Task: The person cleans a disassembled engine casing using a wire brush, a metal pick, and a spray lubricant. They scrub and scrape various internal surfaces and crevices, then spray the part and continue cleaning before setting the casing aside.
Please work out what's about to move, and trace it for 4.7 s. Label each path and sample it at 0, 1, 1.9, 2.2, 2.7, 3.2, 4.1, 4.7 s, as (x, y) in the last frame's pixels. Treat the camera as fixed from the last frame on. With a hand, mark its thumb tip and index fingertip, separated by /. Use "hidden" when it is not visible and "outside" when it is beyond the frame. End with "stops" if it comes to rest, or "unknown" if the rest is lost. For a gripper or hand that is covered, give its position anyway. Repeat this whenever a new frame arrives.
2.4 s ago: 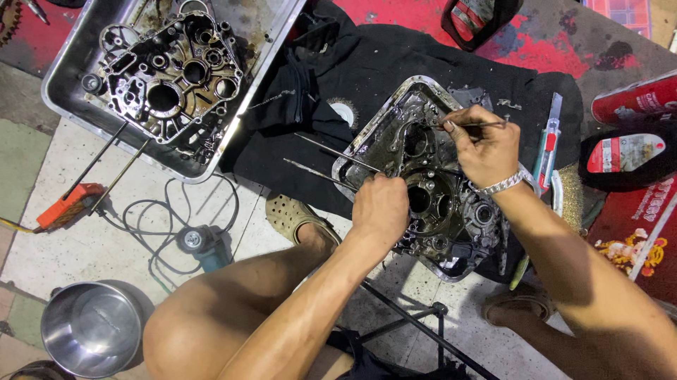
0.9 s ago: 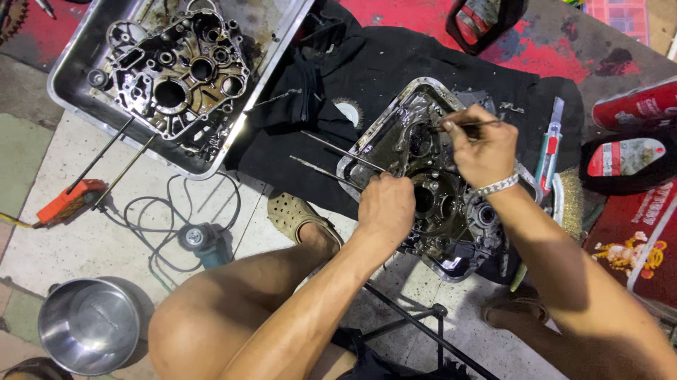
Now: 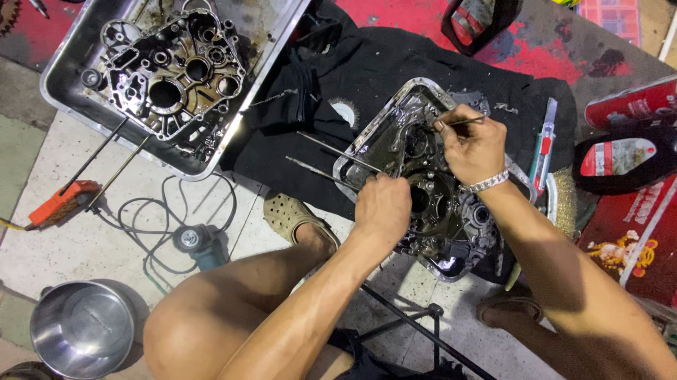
thin metal pick: (460, 122) (460, 125) (464, 135) (472, 144) (459, 191) hidden hidden (470, 175)
left hand: (395, 200)/(393, 198) (394, 197)/(391, 195) (393, 198)/(392, 196) (390, 202)/(390, 197) (387, 211)/(389, 204) (386, 218)/(390, 191) (386, 213)/(392, 192) (385, 209)/(388, 200)
right hand: (446, 122)/(447, 122) (444, 132)/(446, 130) (447, 141)/(442, 132) (453, 149)/(454, 143) (446, 174)/(442, 172) (451, 180)/(448, 172) (446, 177)/(438, 174) (448, 169)/(445, 168)

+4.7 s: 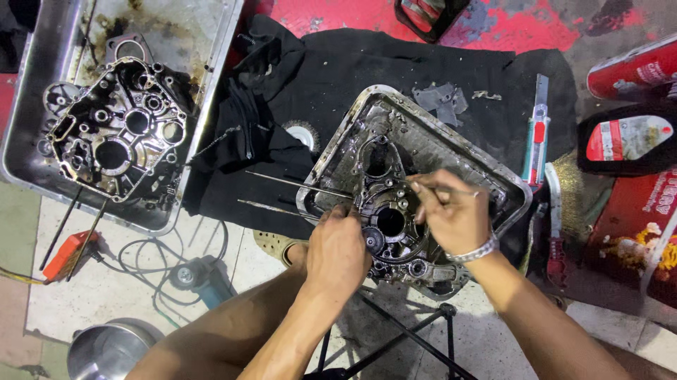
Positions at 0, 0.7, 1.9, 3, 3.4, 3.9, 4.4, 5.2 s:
dark greasy engine casing half with long studs: (407, 223) (410, 220) (405, 219) (405, 216) (402, 213) (405, 214) (405, 215) (401, 201)
thin metal pick: (444, 189) (432, 228) (422, 199) (414, 173) (418, 157) (528, 149) (517, 122) (517, 122)
left hand: (353, 241)/(356, 230) (358, 242)/(359, 227) (357, 229)/(358, 225) (361, 217)/(361, 215) (360, 216)/(359, 215) (356, 213)/(355, 211) (350, 212)/(347, 205) (345, 196)/(334, 179)
right hand: (418, 185)/(416, 183) (422, 200)/(414, 193) (425, 187)/(415, 177) (417, 168)/(410, 164) (416, 162)/(412, 157) (517, 152)/(531, 140) (497, 194)/(506, 173) (461, 225)/(461, 208)

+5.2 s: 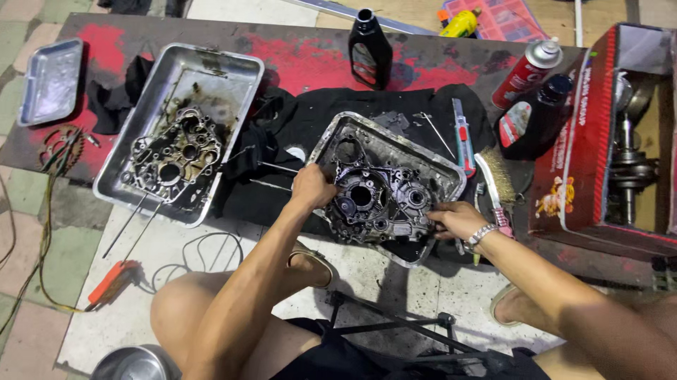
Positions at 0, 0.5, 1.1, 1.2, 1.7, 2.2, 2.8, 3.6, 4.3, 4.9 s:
dark greasy engine casing half with long studs: (379, 197) (391, 180) (399, 174) (401, 173) (394, 155) (384, 166) (379, 168) (385, 141) (274, 147) (259, 144)
metal tray of black oil: (381, 187) (381, 187) (381, 187) (381, 187) (381, 187) (381, 187) (381, 187) (381, 187) (380, 187) (416, 199)
left hand: (335, 189)/(328, 180) (360, 167)/(356, 156) (367, 163)/(368, 152) (364, 166)/(367, 150) (331, 173)/(331, 160) (322, 185)/(322, 174) (317, 195)/(319, 180) (349, 145)/(341, 127) (242, 129)/(220, 126) (215, 142)/(207, 147)
right hand: (429, 215)/(434, 210) (430, 213)/(435, 205) (433, 193)/(446, 154) (437, 195)/(450, 155) (430, 179)/(442, 137) (426, 183)/(432, 141) (427, 185)/(426, 145) (415, 176)/(431, 141) (431, 220)/(442, 222) (477, 225)/(482, 224)

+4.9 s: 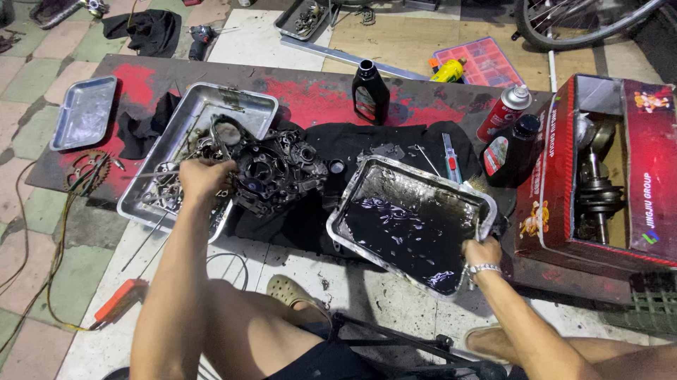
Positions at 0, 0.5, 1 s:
dark greasy engine casing half with long studs: (270, 169) (298, 181) (392, 118)
metal tray of black oil: (410, 225) (420, 223) (498, 205)
left hand: (233, 165)/(225, 170) (261, 192)/(258, 197) (388, 150)/(390, 151)
right hand: (468, 248)/(473, 248) (493, 249)/(491, 249) (562, 279)/(563, 276)

